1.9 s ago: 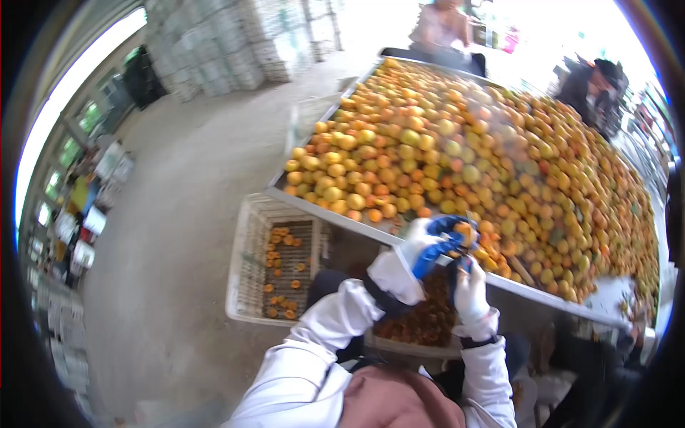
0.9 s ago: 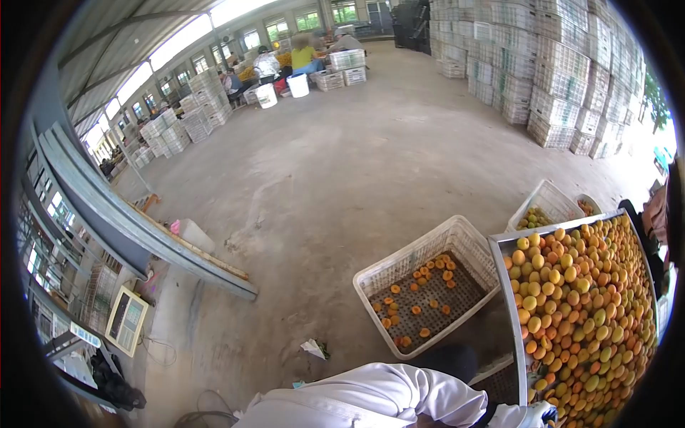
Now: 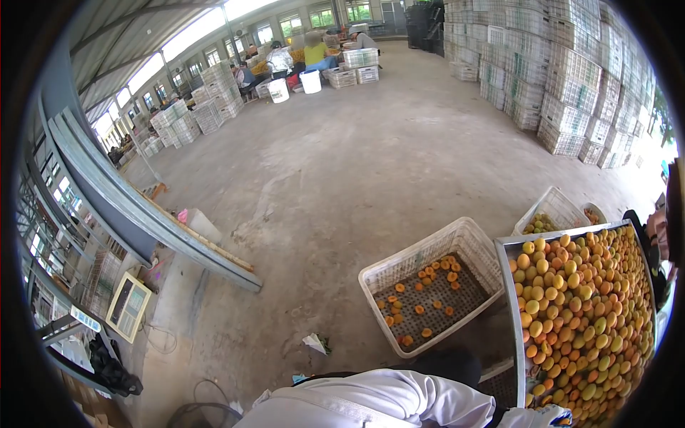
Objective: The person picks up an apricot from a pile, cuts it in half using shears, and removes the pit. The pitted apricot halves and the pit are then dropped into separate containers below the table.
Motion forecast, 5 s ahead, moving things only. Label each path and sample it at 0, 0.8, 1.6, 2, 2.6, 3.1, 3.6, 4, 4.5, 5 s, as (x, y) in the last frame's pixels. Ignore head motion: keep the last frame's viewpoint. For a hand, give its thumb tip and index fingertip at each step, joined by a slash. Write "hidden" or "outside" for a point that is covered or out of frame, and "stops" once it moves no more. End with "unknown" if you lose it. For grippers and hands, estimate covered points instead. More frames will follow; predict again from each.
yellow apricot: hidden hidden hidden hidden hidden hidden (583, 392) outside outside outside
left hand: (549, 420)/(554, 407) outside (563, 426)/outside (558, 412)/(564, 401) (559, 391)/(565, 381) (537, 338)/(543, 321) (570, 405)/(592, 384) unknown
right hand: outside/(551, 417) outside outside outside outside outside outside outside outside outside

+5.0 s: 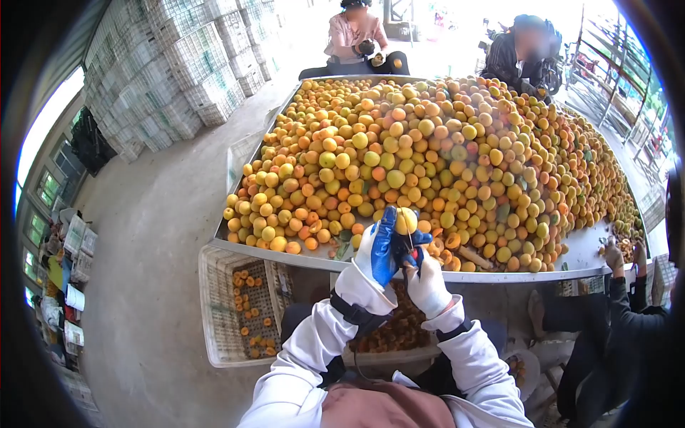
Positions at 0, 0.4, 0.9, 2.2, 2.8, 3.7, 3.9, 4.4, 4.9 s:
red-handled curved knife: (412, 245) (411, 247) (407, 250) (440, 222) (433, 220) (421, 226) (419, 226) (417, 229) (418, 237)
yellow apricot: (405, 221) (400, 223) (408, 234) (394, 243) hidden hidden hidden hidden hidden
left hand: (390, 214)/(413, 217) (390, 214)/(403, 208) (407, 225)/(412, 229) (364, 225)/(383, 230) (311, 234)/(301, 223) (352, 221)/(338, 220) (359, 224)/(350, 221) (372, 229)/(364, 217) (375, 219)/(386, 201)
right hand: (408, 263)/(410, 254) (410, 260)/(408, 259) (401, 259)/(391, 263) (425, 240)/(422, 232) (430, 236)/(437, 229) (422, 248)/(430, 232) (421, 248)/(429, 233) (419, 250)/(427, 236) (418, 253)/(416, 249)

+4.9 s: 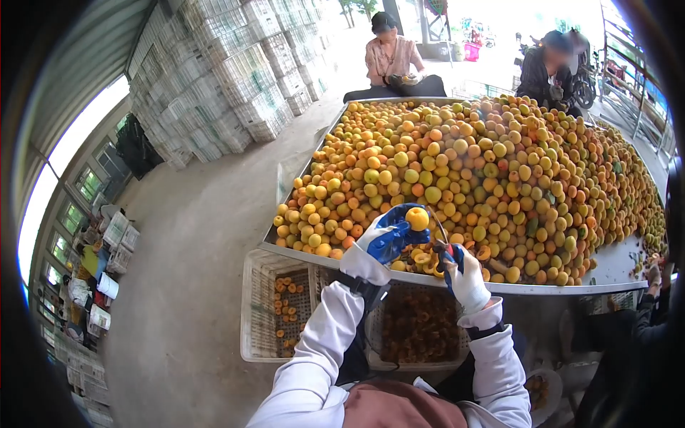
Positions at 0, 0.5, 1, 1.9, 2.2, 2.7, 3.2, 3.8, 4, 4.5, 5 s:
red-handled curved knife: (446, 243) (440, 254) (439, 253) (439, 255) (435, 256) (460, 242) (455, 236) (447, 242) (448, 246) (456, 238) (438, 257)
golden yellow apricot: (417, 218) (416, 228) (426, 239) (432, 239) (427, 240) (420, 234) (437, 253) hidden hidden hidden hidden
orange apricot: hidden hidden hidden hidden hidden hidden hidden hidden hidden (380, 222) (414, 235)
left hand: (408, 224)/(419, 210) (419, 236)/(423, 214) (421, 243)/(435, 230) (420, 230)/(439, 234) (434, 233)/(434, 241) (418, 226)/(426, 230) (440, 260)/(435, 237) (332, 256)/(326, 238) (354, 243)/(353, 234) (379, 228)/(376, 214) (411, 241)/(415, 213)
right hand: (445, 257)/(445, 254) (438, 269)/(437, 264) (430, 271)/(431, 262) (430, 267)/(431, 262) (428, 266)/(426, 266) (448, 253)/(441, 259) (451, 244)/(441, 251) (439, 253)/(451, 242) (443, 256)/(456, 247) (452, 253)/(455, 246) (435, 271)/(440, 266)

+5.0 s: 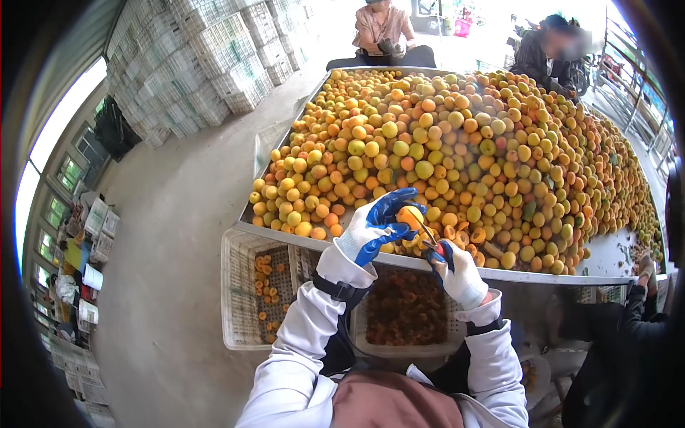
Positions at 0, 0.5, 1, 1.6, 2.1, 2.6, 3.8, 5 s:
red-handled curved knife: (435, 243) (427, 250) (424, 246) (454, 221) (447, 221) (451, 221) (438, 244) (433, 248)
orange apricot: (410, 218) (407, 231) (416, 232) (430, 238) (431, 249) hidden hidden hidden
left hand: (407, 225)/(410, 192) (409, 242)/(402, 192) (427, 232)/(426, 226) (435, 245)/(428, 220) (372, 233)/(379, 222) (310, 234)/(308, 209) (417, 223)/(420, 193) (415, 232)/(412, 201)
right hand: (431, 259)/(437, 253) (426, 264)/(429, 252) (417, 263)/(416, 253) (448, 236)/(438, 241) (430, 250)/(425, 239) (437, 235)/(450, 223) (433, 261)/(431, 256) (432, 265)/(427, 260)

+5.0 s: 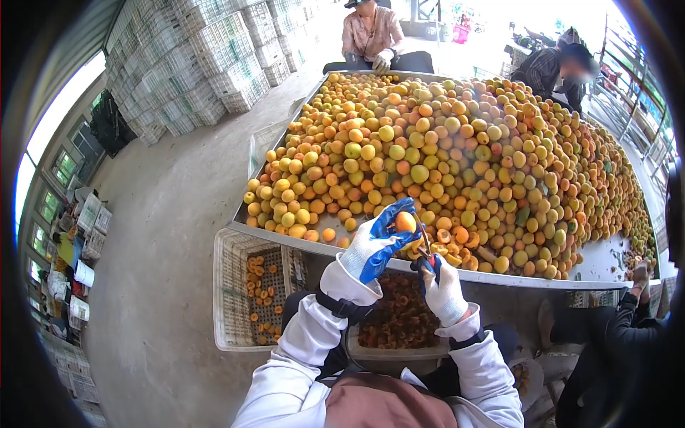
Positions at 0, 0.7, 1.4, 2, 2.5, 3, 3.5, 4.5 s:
red-handled curved knife: (428, 251) (419, 257) (418, 252) (417, 253) (445, 231) (446, 225) (431, 233) (422, 251)
orange apricot: (405, 223) (401, 226) (411, 234) (395, 216) (430, 252) hidden hidden hidden
left hand: (412, 234)/(409, 205) (400, 236)/(402, 214) (421, 241)/(418, 231) (395, 217)/(398, 207) (433, 259)/(425, 243) (400, 225)/(395, 227) (366, 241)/(358, 230) (395, 222)/(401, 203)
right hand: (427, 268)/(422, 263) (416, 273)/(415, 268) (410, 268)/(409, 261) (413, 269)/(413, 265) (439, 248)/(433, 250) (429, 238)/(434, 234) (426, 243)/(437, 234) (425, 268)/(416, 263)

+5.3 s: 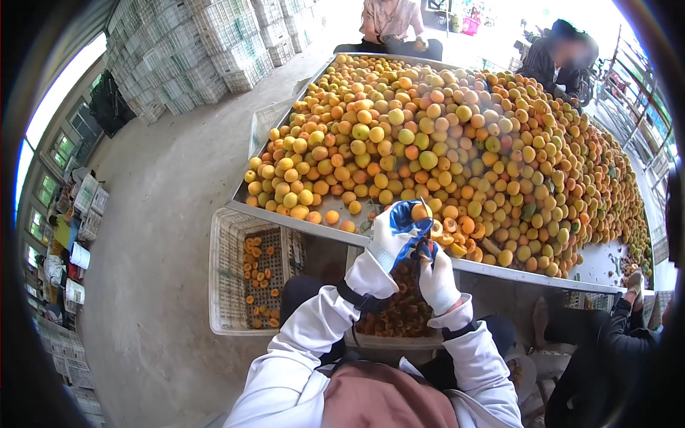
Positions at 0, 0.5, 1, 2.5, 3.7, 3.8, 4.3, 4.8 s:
red-handled curved knife: (430, 238) (449, 229) (457, 230) (469, 217) (430, 235) (432, 238) (472, 223) (467, 223)
yellow-orange apricot: (421, 213) (414, 208) (439, 253) hidden hidden hidden hidden hidden
red-blushed apricot: (361, 222) (361, 222) (361, 222) (446, 224) (425, 213) (425, 211) (427, 221) (443, 243)
left hand: (421, 215)/(423, 209) (415, 211)/(416, 200) (443, 264)/(442, 239) (439, 239)/(448, 211) (424, 215)/(428, 203) (425, 214)/(429, 209) (437, 230)/(433, 212) (441, 256)/(444, 223)
right hand: (425, 250)/(419, 249) (441, 241)/(433, 246) (446, 244)/(438, 248) (448, 233)/(449, 227) (426, 252)/(422, 246) (425, 250)/(421, 247) (464, 230)/(448, 239) (455, 234)/(447, 239)

